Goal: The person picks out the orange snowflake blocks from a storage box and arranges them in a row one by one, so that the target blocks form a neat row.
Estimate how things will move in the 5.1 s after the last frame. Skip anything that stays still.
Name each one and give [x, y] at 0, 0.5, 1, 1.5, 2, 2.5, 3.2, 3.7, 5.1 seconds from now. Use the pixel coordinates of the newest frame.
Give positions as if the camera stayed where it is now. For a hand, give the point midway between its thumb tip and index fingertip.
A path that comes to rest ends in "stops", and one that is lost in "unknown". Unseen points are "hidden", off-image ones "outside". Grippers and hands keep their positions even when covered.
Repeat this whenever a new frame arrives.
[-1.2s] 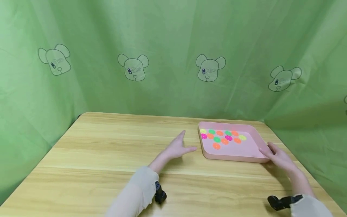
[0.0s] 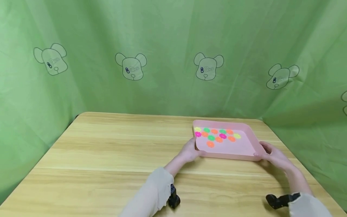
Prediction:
pink plastic tray: [227, 140] [220, 139] [212, 139] [201, 139] [193, 141] [185, 143] [175, 148] stops
orange snowflake block: [215, 131] [208, 131] [201, 131] [191, 131] [184, 132] [177, 135] [168, 138] stops
orange snowflake block: [229, 132] [223, 132] [217, 131] [207, 131] [200, 132] [193, 134] [185, 138] stops
orange snowflake block: [232, 139] [225, 139] [218, 139] [208, 139] [200, 139] [193, 142] [185, 146] stops
orange snowflake block: [219, 140] [212, 140] [205, 139] [195, 139] [187, 141] [179, 143] [171, 148] stops
left hand: [211, 143] [200, 141] [193, 139] [182, 141] [174, 143] [165, 147] [154, 152] [154, 153] [155, 150]
right hand: [264, 147] [257, 147] [249, 147] [239, 146] [231, 147] [224, 150] [216, 154] [216, 156] [191, 129]

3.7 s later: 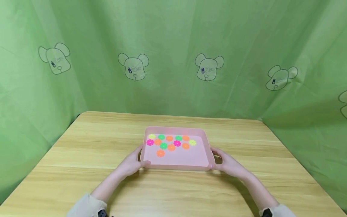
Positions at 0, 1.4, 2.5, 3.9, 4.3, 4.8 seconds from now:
orange snowflake block: [169, 139] [170, 138] [169, 138] [170, 138] [173, 133] [189, 128]
right hand: [217, 155] [192, 128] [177, 136] [177, 138] [181, 133] [198, 127]

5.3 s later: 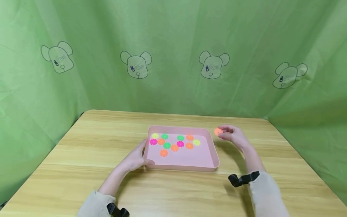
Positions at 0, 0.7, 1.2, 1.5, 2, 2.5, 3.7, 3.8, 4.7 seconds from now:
orange snowflake block: [218, 131] [223, 147] [221, 147] stops
right hand: [225, 131] [232, 144] [229, 145] [229, 145] [230, 146] [229, 134] [197, 134] [198, 134] [197, 137]

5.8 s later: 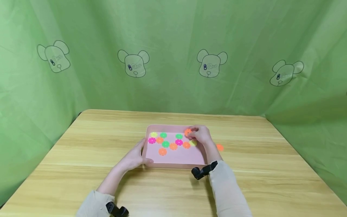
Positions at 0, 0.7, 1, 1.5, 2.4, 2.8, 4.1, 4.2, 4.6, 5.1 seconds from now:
orange snowflake block: [188, 133] [201, 123] [212, 125] [227, 140] [228, 147] stops
right hand: [197, 131] [209, 122] [221, 125] [235, 137] [236, 146] [237, 147] [218, 127] [213, 126] [200, 129] [194, 137]

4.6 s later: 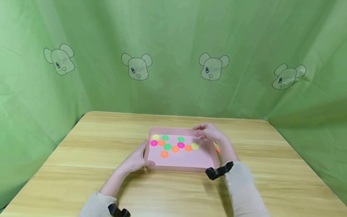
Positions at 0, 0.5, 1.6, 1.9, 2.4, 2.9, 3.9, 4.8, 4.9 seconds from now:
orange snowflake block: [188, 148] [188, 148] [189, 146] [189, 145] [191, 141] [197, 133] [235, 141] [238, 151] [238, 152]
right hand: [202, 131] [196, 140] [197, 146] [198, 143] [199, 137] [207, 131] [243, 139] [246, 149] [246, 149]

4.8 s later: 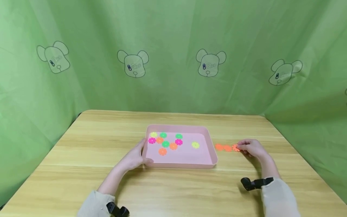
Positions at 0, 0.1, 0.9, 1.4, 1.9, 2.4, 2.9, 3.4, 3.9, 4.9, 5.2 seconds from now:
orange snowflake block: [173, 146] [173, 146] [173, 146] [173, 146] [173, 146] [173, 146] [173, 146] [173, 146] [173, 145] [174, 141] [176, 138]
right hand: [244, 145] [244, 145] [243, 145] [243, 145] [243, 145] [230, 129] [202, 124] [183, 136] [181, 145] [182, 142] [184, 137]

